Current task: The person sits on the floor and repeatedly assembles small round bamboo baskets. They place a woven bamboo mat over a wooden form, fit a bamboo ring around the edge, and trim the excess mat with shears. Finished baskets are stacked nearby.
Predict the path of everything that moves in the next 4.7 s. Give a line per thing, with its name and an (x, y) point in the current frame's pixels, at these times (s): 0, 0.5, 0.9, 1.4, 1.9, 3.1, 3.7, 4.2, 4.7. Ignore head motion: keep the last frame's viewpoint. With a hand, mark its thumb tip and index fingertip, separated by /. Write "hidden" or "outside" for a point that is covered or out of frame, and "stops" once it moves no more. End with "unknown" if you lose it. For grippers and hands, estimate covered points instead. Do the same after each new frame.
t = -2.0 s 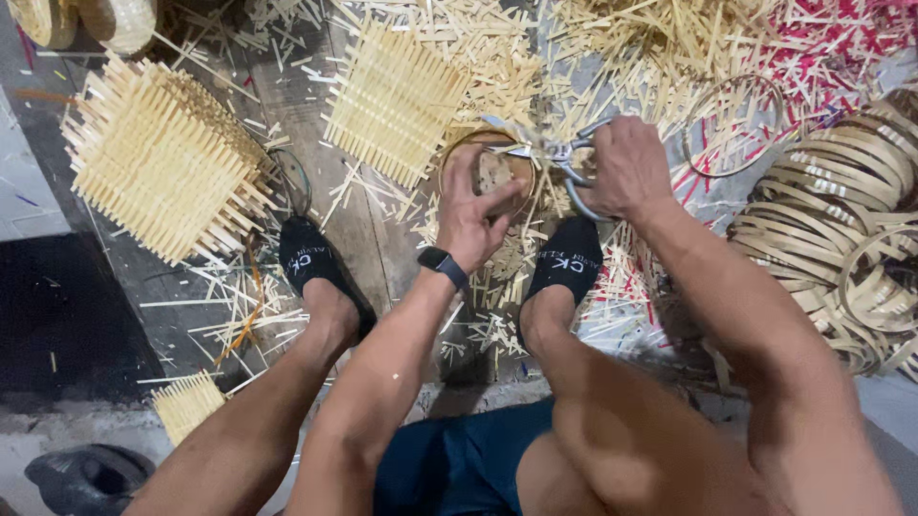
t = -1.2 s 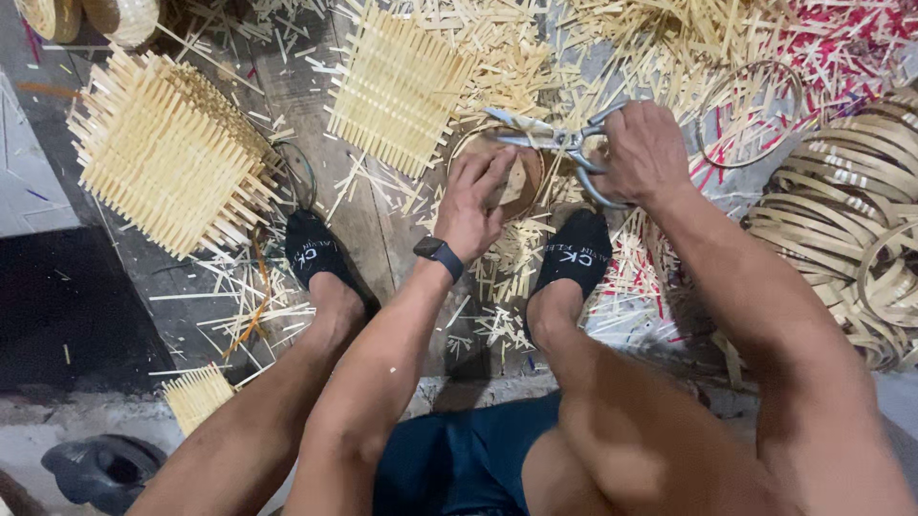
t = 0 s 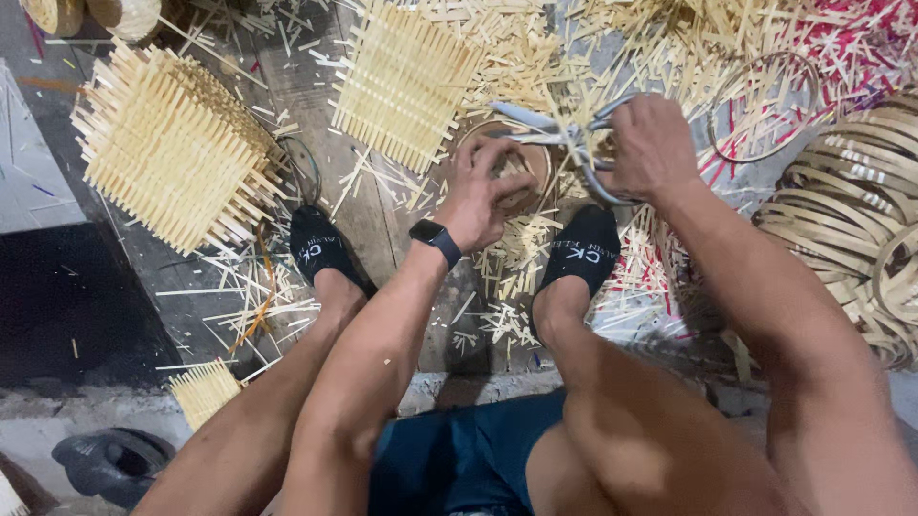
large metal shears: (574, 136) (662, 69) (643, 76) stops
round wooden form: (503, 169) (502, 173) (518, 185) (508, 182) (506, 202) (511, 196) (473, 175) hidden hidden
small round bamboo basket: (503, 166) (502, 169) (518, 181) (509, 183) (493, 184) hidden hidden hidden hidden
square woven bamboo mat: (406, 85) (406, 85) (406, 85) (406, 85) (406, 85) (406, 85) (415, 86) (480, 157) (483, 173)
left hand: (500, 207)/(532, 180) (475, 141)/(458, 125) (499, 141)/(495, 135) (485, 197)/(492, 194) (482, 204)/(475, 184) (426, 142)/(429, 155) (372, 123)/(330, 108) (404, 125)/(386, 103) (439, 188)/(419, 166)
right hand: (597, 156)/(630, 131) (642, 133)/(691, 90) (551, 161)/(558, 161) (546, 187)/(549, 196) (537, 198)/(541, 186) (538, 213)/(533, 181) (511, 192)/(512, 197) (560, 148)/(548, 138) (528, 167)/(536, 159)

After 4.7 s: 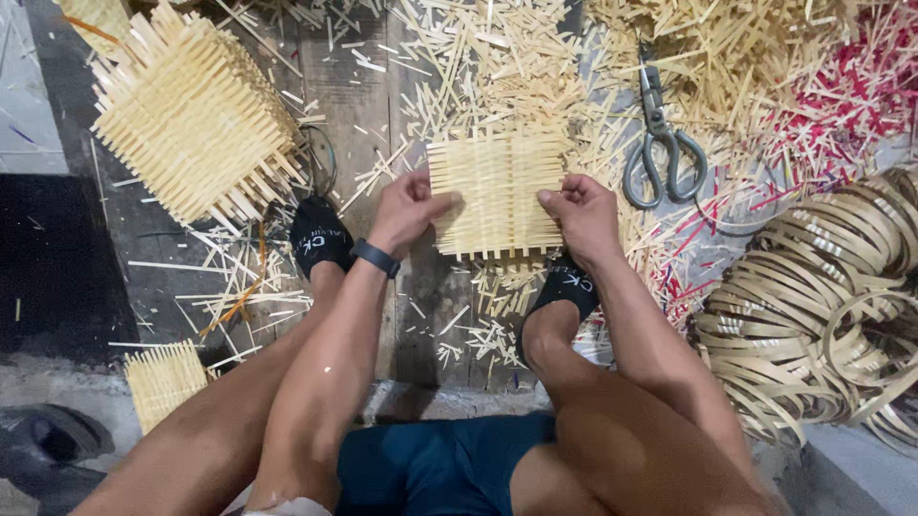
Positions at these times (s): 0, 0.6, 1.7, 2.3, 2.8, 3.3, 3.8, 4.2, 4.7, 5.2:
thin bamboo ring: hidden hidden (597, 382) (542, 348) (508, 271) (499, 200) (493, 189) stops
left hand: (455, 199)/(438, 176) (441, 194)/(426, 172) (589, 298)/(599, 293) (484, 190)/(521, 254) (472, 191)/(460, 220) (445, 168)/(446, 169) (445, 196)/(434, 172) (450, 188)/(440, 183) (449, 183)/(440, 179) (502, 151)/(498, 139)
right hand: (543, 194)/(551, 188) (555, 191)/(570, 183) (624, 328)/(641, 308) (496, 299)/(509, 275) (562, 196)/(539, 241) (554, 198)/(562, 190) (542, 186)/(548, 178) (540, 188)/(547, 181) (540, 188)/(546, 183) (490, 232)/(490, 251)

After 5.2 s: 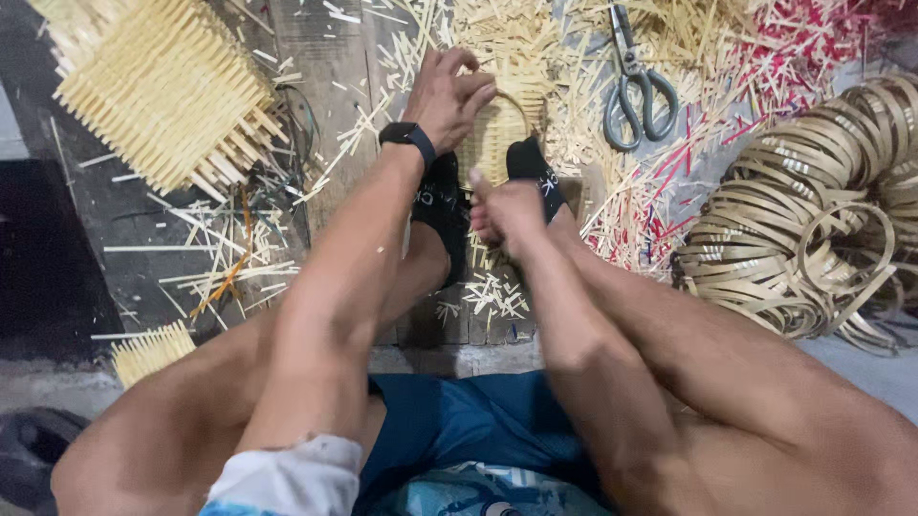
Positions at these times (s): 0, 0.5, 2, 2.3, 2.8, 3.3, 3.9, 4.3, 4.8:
large metal shears: (631, 67) (631, 67) (627, 78) (624, 131) (572, 120) (578, 119) (560, 111) stops
square woven bamboo mat: (488, 126) (488, 126) (510, 114) (503, 107) (504, 110) (494, 116) (501, 119) (497, 124) (488, 119)
thin bamboo ring: (480, 135) (485, 135) (504, 130) (496, 121) (501, 119) (492, 123) (501, 127) (497, 133) (489, 125)
left hand: (486, 91)/(480, 79) (494, 75)/(480, 89) (518, 149)/(506, 91) (494, 143)/(507, 86) (512, 155)/(489, 90) (519, 155)/(472, 95) (501, 163)/(510, 100) (476, 160)/(517, 116) (497, 168)/(514, 128)
right hand: (479, 179)/(481, 199) (490, 177)/(492, 198) (621, 138)/(648, 109) (608, 179)/(627, 169) (578, 153)/(617, 135) (599, 134)/(619, 121) (588, 133)/(612, 111) (582, 130)/(608, 110) (587, 123)/(608, 109)

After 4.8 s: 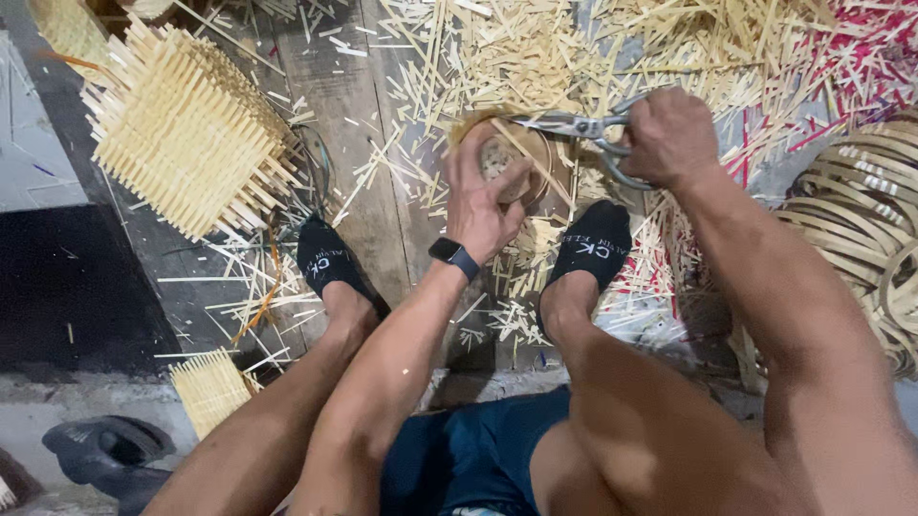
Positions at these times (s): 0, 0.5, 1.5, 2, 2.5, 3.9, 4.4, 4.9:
large metal shears: (591, 128) (596, 129) (600, 135) (595, 130) (685, 97) stops
round wooden form: (503, 162) (505, 165) (514, 166) (511, 170) (518, 172) (510, 158) (500, 180) (497, 180)
square woven bamboo mat: (499, 158) (504, 159) (513, 163) (510, 165) (520, 168) (512, 156) (501, 175) (492, 174)
thin bamboo ring: (502, 161) (505, 162) (513, 163) (510, 165) (520, 169) (512, 156) (501, 175) (492, 174)
left hand: (513, 204)/(529, 165) (517, 202)/(479, 137) (501, 197)/(536, 153) (493, 204)/(538, 166) (492, 135)/(483, 119) (494, 198)/(498, 188) (473, 205)/(465, 187) (457, 170)/(473, 156)
right hand: (618, 141)/(643, 123) (624, 138)/(651, 117) (625, 147)/(654, 120) (635, 133)/(655, 131) (627, 147)/(641, 126) (546, 187)/(542, 190) (544, 176)/(530, 188) (493, 200)/(521, 179)

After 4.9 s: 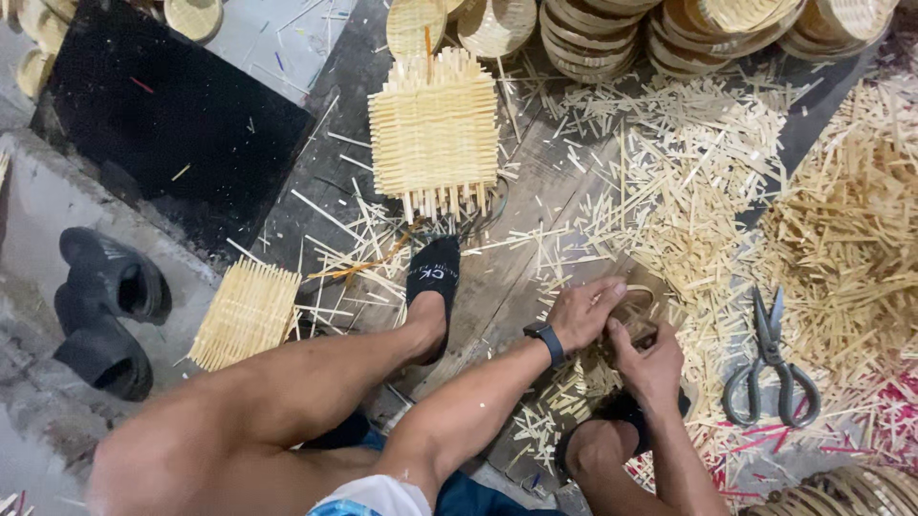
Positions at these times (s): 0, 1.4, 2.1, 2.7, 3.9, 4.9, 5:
round wooden form: (633, 315) (604, 304) (604, 303) (604, 303) (604, 303) hidden hidden
square woven bamboo mat: (435, 136) (435, 136) (440, 124) (474, 128) (507, 116) (608, 302) (605, 300)
left hand: (620, 290)/(618, 286) (522, 241)/(535, 193) (438, 156)/(436, 151) (488, 179)/(476, 168) (495, 170)/(491, 180) (559, 291)/(559, 279) (555, 289)/(553, 275)
right hand: (614, 326)/(638, 326) (640, 330)/(625, 331) (639, 346)/(624, 350) (647, 348)/(631, 347) (665, 346)/(642, 342) (630, 334)/(648, 332) (628, 334)/(645, 331)

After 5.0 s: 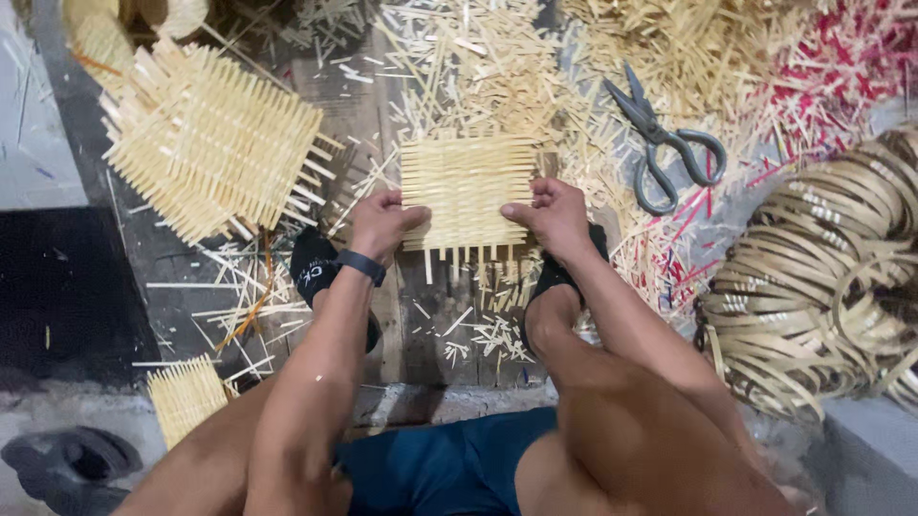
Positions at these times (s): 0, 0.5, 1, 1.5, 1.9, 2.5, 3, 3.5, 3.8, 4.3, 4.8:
thin bamboo ring: hidden hidden outside (558, 318) (512, 374) (486, 264) (455, 250) (461, 264) (461, 216) (470, 196) (467, 198)
left hand: (424, 213)/(417, 201) (396, 188)/(363, 164) (469, 154)/(464, 119) (492, 248)/(506, 244) (423, 192)/(430, 294) (439, 171)/(465, 226) (395, 171)/(401, 214) (434, 196)/(419, 222) (406, 177)/(407, 167) (424, 198)/(415, 191) (427, 202)/(419, 190)
right hand: (505, 210)/(521, 196) (745, 248)/(753, 244) (898, 307)/(877, 305) (574, 259)/(569, 225) (442, 330)/(439, 315) (457, 242)/(470, 215) (532, 165)/(514, 207) (489, 191)/(515, 226) (512, 200)/(513, 199) (512, 189)/(522, 180) (511, 186)/(520, 181)

